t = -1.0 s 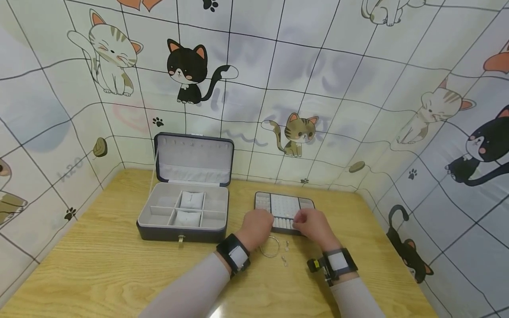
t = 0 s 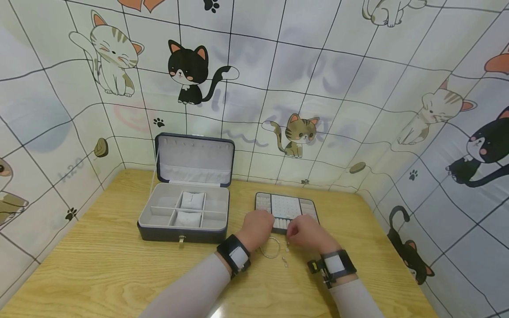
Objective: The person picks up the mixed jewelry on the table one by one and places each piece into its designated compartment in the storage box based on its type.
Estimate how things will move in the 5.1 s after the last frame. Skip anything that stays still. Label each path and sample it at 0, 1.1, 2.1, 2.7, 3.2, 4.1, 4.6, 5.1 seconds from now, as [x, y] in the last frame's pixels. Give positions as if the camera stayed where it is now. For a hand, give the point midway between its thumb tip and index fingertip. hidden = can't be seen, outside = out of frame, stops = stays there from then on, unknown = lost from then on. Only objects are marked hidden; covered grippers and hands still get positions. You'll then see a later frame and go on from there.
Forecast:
small silver drop earring: [288, 246] [288, 246] [289, 246] [289, 246] [289, 246] [289, 245] [288, 239] [288, 232]
right hand: [292, 240] [291, 246] [293, 244] [293, 245] [295, 242] [294, 241] [293, 237] [292, 230]

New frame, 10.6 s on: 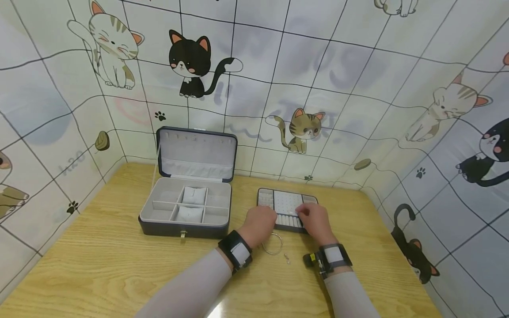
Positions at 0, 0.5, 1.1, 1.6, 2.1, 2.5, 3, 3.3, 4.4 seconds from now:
right hand: [301, 212] [301, 212] [301, 213] [301, 213] [301, 216] [297, 220] [293, 229] [293, 235] [291, 253]

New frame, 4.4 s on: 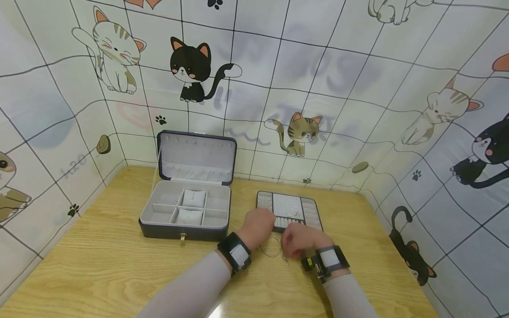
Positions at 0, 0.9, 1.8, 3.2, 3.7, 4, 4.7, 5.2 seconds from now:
small silver drop earring: [285, 259] [285, 259] [285, 257] [281, 246] [281, 243] [281, 241] [282, 234] [283, 228]
right hand: [290, 255] [288, 258] [287, 254] [285, 243] [285, 238] [285, 235] [286, 228] [285, 222]

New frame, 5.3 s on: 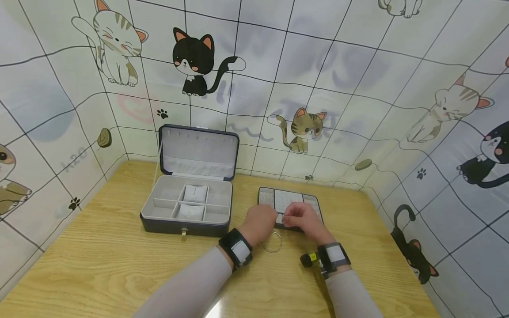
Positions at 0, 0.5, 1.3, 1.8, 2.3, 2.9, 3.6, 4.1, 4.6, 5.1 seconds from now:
small silver drop earring: [285, 224] [288, 219] [300, 210] [304, 209] [304, 209] [303, 209] [299, 208] stops
right hand: [287, 219] [291, 211] [304, 202] [309, 202] [310, 204] [307, 204] [303, 206] stops

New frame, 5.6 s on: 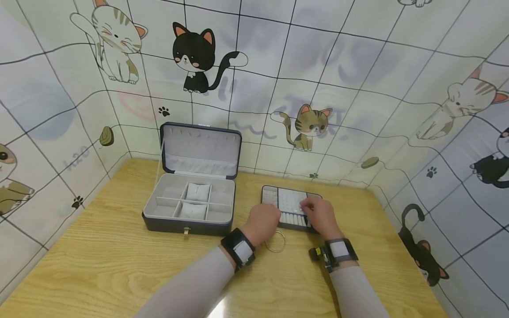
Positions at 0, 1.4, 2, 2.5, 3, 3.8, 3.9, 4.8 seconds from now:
right hand: [305, 206] [315, 199] [307, 206] [291, 226] [284, 235] [277, 243] [277, 244] [282, 252]

